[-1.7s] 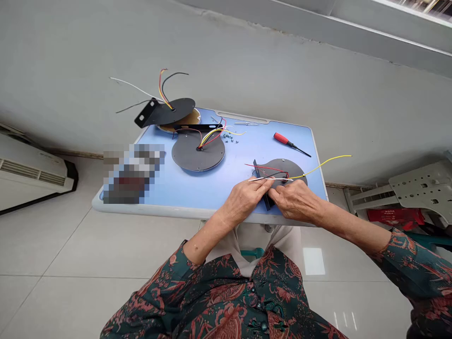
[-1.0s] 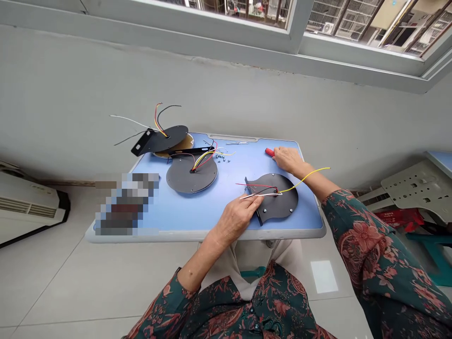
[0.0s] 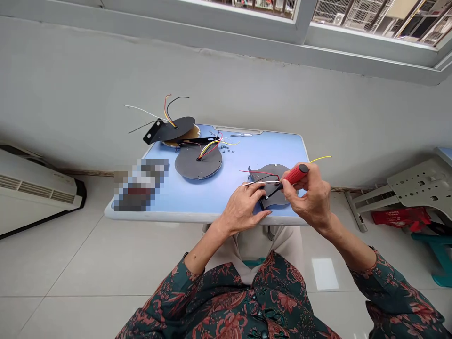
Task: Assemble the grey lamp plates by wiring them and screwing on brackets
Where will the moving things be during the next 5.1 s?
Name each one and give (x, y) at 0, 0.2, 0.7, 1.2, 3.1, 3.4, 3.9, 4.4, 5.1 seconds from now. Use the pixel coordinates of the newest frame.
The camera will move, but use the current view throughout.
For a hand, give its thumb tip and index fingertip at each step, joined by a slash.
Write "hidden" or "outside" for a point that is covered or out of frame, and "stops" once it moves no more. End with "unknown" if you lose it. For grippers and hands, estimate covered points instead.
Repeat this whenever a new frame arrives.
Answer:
red-handled screwdriver: (287, 181) (283, 181) (273, 181) (271, 178) hidden hidden hidden (279, 180) (275, 184)
grey lamp plate with bracket and wires: (271, 186) (270, 185) (269, 185) (269, 186) (264, 178) stops
left hand: (270, 212)/(267, 197) (271, 214)/(268, 197) (271, 214)/(268, 196) (271, 211)/(266, 190) (269, 195)/(266, 195) (269, 195)/(265, 196) (269, 194)/(268, 193) (270, 196)/(272, 192) (267, 192)/(270, 193)
right hand: (284, 182)/(293, 173) (281, 182)/(290, 172) (273, 183)/(276, 175) (265, 179)/(275, 175) (279, 193)/(278, 200) (276, 193)/(272, 191) (285, 191)/(285, 198) (274, 179)/(280, 184) (291, 186)/(289, 190)

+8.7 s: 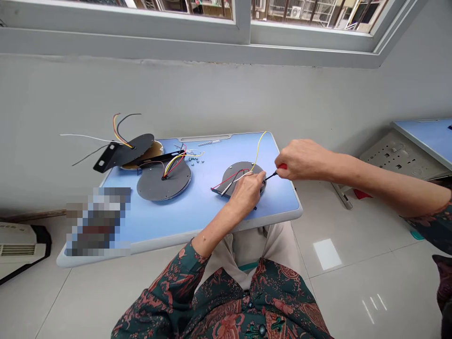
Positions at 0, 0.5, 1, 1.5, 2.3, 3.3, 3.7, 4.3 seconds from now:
red-handled screwdriver: (279, 170) (267, 158) (270, 160) (270, 156) (281, 139) (260, 138) stops
left hand: (257, 184)/(266, 180) (265, 176)/(261, 178) (266, 176)/(262, 178) (265, 177)/(262, 179) (236, 184)/(243, 187) (257, 159)/(255, 159) stops
right hand: (284, 169)/(288, 176) (272, 162)/(269, 162) (262, 150)/(272, 154) (275, 153)/(276, 149) (279, 136)/(285, 139) (255, 134)/(263, 138) (259, 137)/(257, 135) (259, 132)/(260, 134)

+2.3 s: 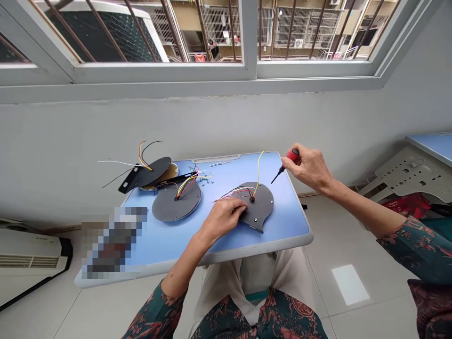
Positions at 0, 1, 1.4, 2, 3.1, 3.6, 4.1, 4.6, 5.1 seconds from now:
red-handled screwdriver: (287, 163) (267, 161) (265, 161) (266, 162) hidden hidden (270, 160) (268, 163) (266, 166)
grey lamp plate with bracket and wires: (251, 204) (253, 204) (253, 204) (253, 204) (266, 202) (266, 201) (263, 201) (252, 203) (255, 208)
left hand: (243, 205)/(250, 208) (264, 180)/(262, 180) (265, 179)/(260, 181) (264, 181)/(262, 183) (268, 179)/(270, 181) (271, 177)/(271, 180) (266, 179)/(271, 172) (233, 182)/(235, 181) (237, 202)/(237, 195)
right hand: (284, 160)/(290, 163) (262, 158)/(269, 160) (265, 161)/(263, 159) (265, 156)/(267, 158) unknown

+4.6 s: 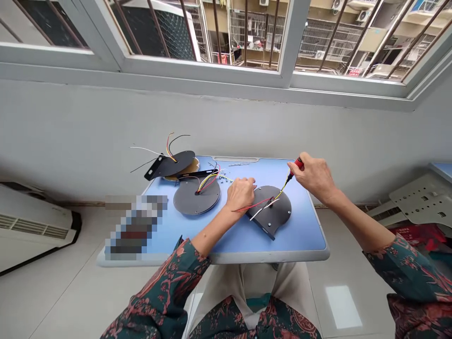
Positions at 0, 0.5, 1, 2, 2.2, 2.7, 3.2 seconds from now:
red-handled screwdriver: (293, 172) (291, 175) (274, 171) (268, 185) (267, 186) (268, 178) (262, 180)
grey lamp plate with bracket and wires: (269, 209) (273, 215) stops
left hand: (253, 186)/(254, 184) (256, 206)/(255, 199) (245, 203)/(248, 200) (252, 201)/(261, 200) (253, 201)/(261, 201) (251, 203)/(259, 199) (259, 200)/(262, 201)
right hand: (292, 164)/(299, 169) (290, 165)/(297, 172) (284, 161)/(288, 168) (268, 179)/(272, 186) (269, 180)/(272, 186) (271, 170)/(275, 174) (258, 177)/(267, 177)

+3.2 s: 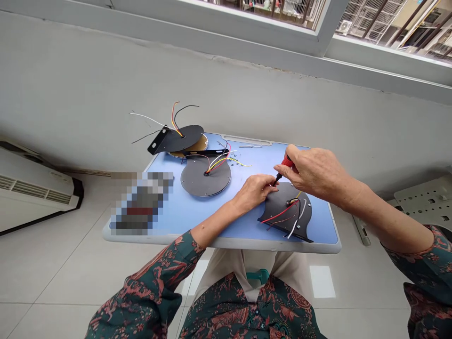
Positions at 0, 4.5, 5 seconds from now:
red-handled screwdriver: (283, 169) (349, 212) (327, 221)
left hand: (273, 188)/(276, 190) (267, 203)/(272, 202) (274, 220)/(283, 219)
right hand: (280, 164)/(288, 166) (363, 207)/(361, 206) (331, 216)/(335, 219)

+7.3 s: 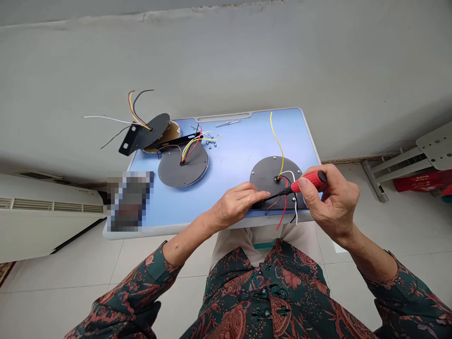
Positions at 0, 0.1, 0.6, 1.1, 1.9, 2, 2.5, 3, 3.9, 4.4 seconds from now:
red-handled screwdriver: (295, 186) (294, 187) (297, 189) (303, 202) (300, 209) (301, 209) (306, 206) (302, 204) (304, 210) (301, 209)
right hand: (298, 179)/(303, 183) (297, 178)/(302, 183) (303, 183)/(307, 185) (309, 200)/(313, 198) (307, 211)/(313, 203) (307, 212)/(312, 204) (314, 208)/(319, 202) (309, 204)/(314, 198) (311, 213)/(316, 205) (308, 212)/(313, 204)

